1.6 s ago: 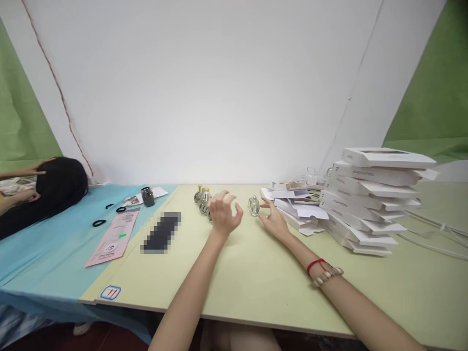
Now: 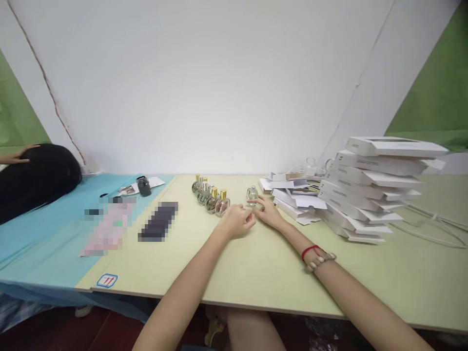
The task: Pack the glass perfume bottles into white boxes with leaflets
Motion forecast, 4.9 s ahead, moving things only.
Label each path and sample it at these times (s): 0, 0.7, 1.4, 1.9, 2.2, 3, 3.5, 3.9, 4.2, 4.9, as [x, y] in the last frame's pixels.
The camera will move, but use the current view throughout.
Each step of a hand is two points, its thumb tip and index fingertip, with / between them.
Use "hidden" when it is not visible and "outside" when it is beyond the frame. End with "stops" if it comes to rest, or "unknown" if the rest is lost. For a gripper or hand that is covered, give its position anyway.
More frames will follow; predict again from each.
round greenish glass perfume bottle with silver top: [252, 197] [250, 204] [254, 217] stops
left hand: [251, 217]/[249, 222] [249, 217]/[243, 201] [258, 220]/[251, 215] [260, 220]/[252, 216] [259, 220]/[252, 216] [261, 220]/[252, 216] [260, 220]/[252, 217] [260, 220]/[252, 216] [259, 218]/[251, 216] [256, 219]/[248, 217]

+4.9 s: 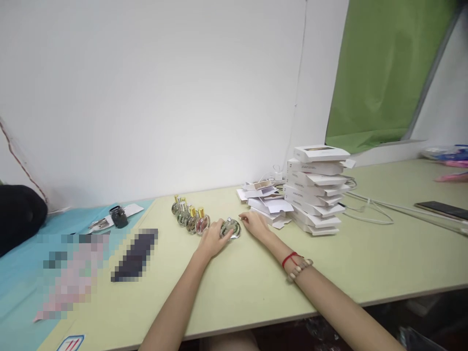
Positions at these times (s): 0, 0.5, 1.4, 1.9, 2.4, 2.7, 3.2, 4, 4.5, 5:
right hand: [245, 220]/[240, 217] [246, 221]/[241, 218] [238, 215]/[237, 214] [240, 209]/[239, 207] [234, 213]/[229, 206] [232, 215]/[229, 212] [232, 216]/[229, 214] [233, 219]/[228, 215] [233, 221]/[228, 216] [233, 220]/[226, 213]

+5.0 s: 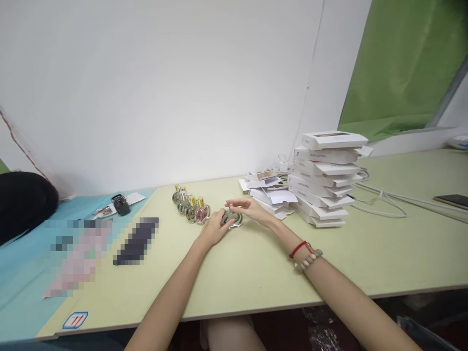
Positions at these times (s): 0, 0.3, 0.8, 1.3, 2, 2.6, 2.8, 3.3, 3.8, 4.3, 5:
round greenish glass perfume bottle with silver top: [233, 218] [230, 215] [230, 213] [232, 213] [233, 216] [216, 216] [215, 215] [214, 214] [206, 211] [202, 209] [194, 208]
round pink glass perfume bottle with gold top: [203, 213] [203, 213] [203, 213] [203, 213] [203, 213] hidden hidden hidden [199, 208] [196, 207] [187, 205]
round greenish glass perfume bottle with gold top: [192, 212] [192, 212] [192, 212] [192, 212] [192, 212] hidden hidden hidden [192, 205] [190, 203] [182, 200]
left hand: [233, 221]/[229, 216] [230, 218]/[225, 202] [229, 216]/[227, 205] [228, 217]/[227, 205] [231, 219]/[231, 208] [219, 218]/[215, 213] [217, 216]/[211, 205] [217, 210]/[216, 200] [211, 210]/[185, 199] [207, 208]/[182, 198] [197, 207]/[174, 200]
right hand: [233, 210]/[226, 203] [233, 210]/[228, 195] [247, 205]/[241, 194] [249, 207]/[244, 202] [229, 205]/[225, 200] [228, 220]/[223, 210] [228, 220]/[225, 206] [229, 224]/[221, 212] [228, 224]/[221, 216] [232, 223]/[224, 216] [249, 202]/[247, 189]

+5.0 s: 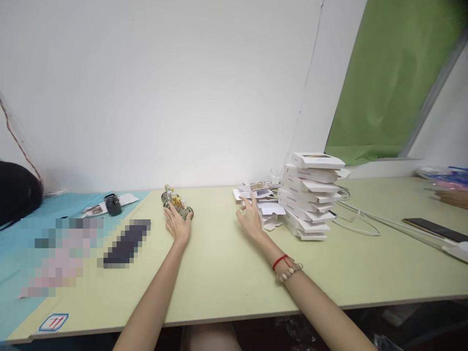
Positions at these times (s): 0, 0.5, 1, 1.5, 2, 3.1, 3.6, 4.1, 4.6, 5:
plain white cardboard insert box: [266, 207] [266, 207] [258, 206] [238, 201] [217, 217] [221, 216] [217, 215] [222, 218] [222, 214] [224, 213]
left hand: [191, 212]/[169, 203] [204, 217]/[208, 214] [208, 220]/[213, 218] [216, 222]/[215, 208] [217, 216]/[214, 210] [223, 221]/[211, 206] [224, 219]/[217, 206] [232, 227]/[222, 212] [231, 229]/[217, 205] [230, 228]/[215, 205]
right hand: [241, 212]/[240, 199] [247, 208]/[249, 198] [244, 210]/[247, 199] [247, 197]/[249, 188] [225, 211]/[226, 199] [227, 207]/[227, 212] [221, 215]/[217, 205] [220, 218]/[218, 210] [217, 220]/[216, 207] [220, 217]/[218, 208]

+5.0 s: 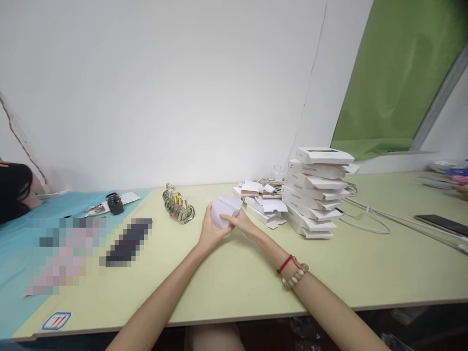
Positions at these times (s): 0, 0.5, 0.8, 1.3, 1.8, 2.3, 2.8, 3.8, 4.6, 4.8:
plain white cardboard insert box: [224, 212] [225, 212] [226, 213] [226, 213] [227, 217] [217, 210] [219, 210] [216, 207] [224, 211] [222, 211]
white printed perfume box: [324, 156] [324, 156] [324, 156] [324, 156] [324, 156] [324, 156] [317, 155] [225, 231] stops
left hand: [232, 227]/[217, 203] [230, 226]/[216, 202] [226, 229]/[219, 205] [224, 229]/[219, 207] [223, 228]/[219, 205] [221, 220]/[207, 206] [224, 222]/[209, 208] [226, 219]/[202, 199] [225, 226]/[215, 201] [223, 225]/[215, 202]
right hand: [221, 216]/[220, 206] [230, 204]/[224, 197] [228, 206]/[227, 205] [229, 210]/[228, 208] [228, 208]/[227, 214] [265, 166]/[272, 153] [302, 153]/[308, 148] [234, 222]/[224, 224] [228, 208]/[226, 206] [226, 210]/[226, 211]

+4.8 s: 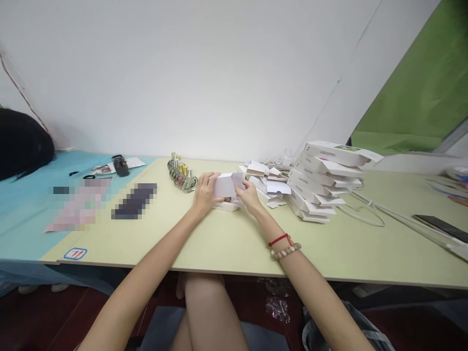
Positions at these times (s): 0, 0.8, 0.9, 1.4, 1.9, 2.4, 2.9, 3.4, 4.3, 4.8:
plain white cardboard insert box: [227, 185] [236, 182] [237, 182] [252, 173] [251, 167] [244, 167] [244, 169] [241, 168] [228, 179] [226, 179]
white printed perfume box: [227, 205] [226, 196] [226, 195] [225, 190] [222, 196] [228, 202] [223, 198] stops
left hand: [225, 198]/[221, 175] [236, 202]/[226, 171] [236, 205]/[224, 170] [231, 202]/[222, 182] [222, 183]/[223, 184] [230, 187]/[220, 175] [231, 193]/[226, 182] [234, 195]/[219, 171] [231, 195]/[220, 173] [223, 182]/[224, 189]
right hand: [231, 184]/[231, 185] [227, 193]/[225, 177] [233, 187]/[229, 176] [257, 172]/[256, 169] [257, 168]/[258, 165] [253, 170]/[257, 160] [258, 167]/[262, 157] [252, 170]/[260, 155] [239, 177]/[236, 177] [234, 179]/[230, 178]

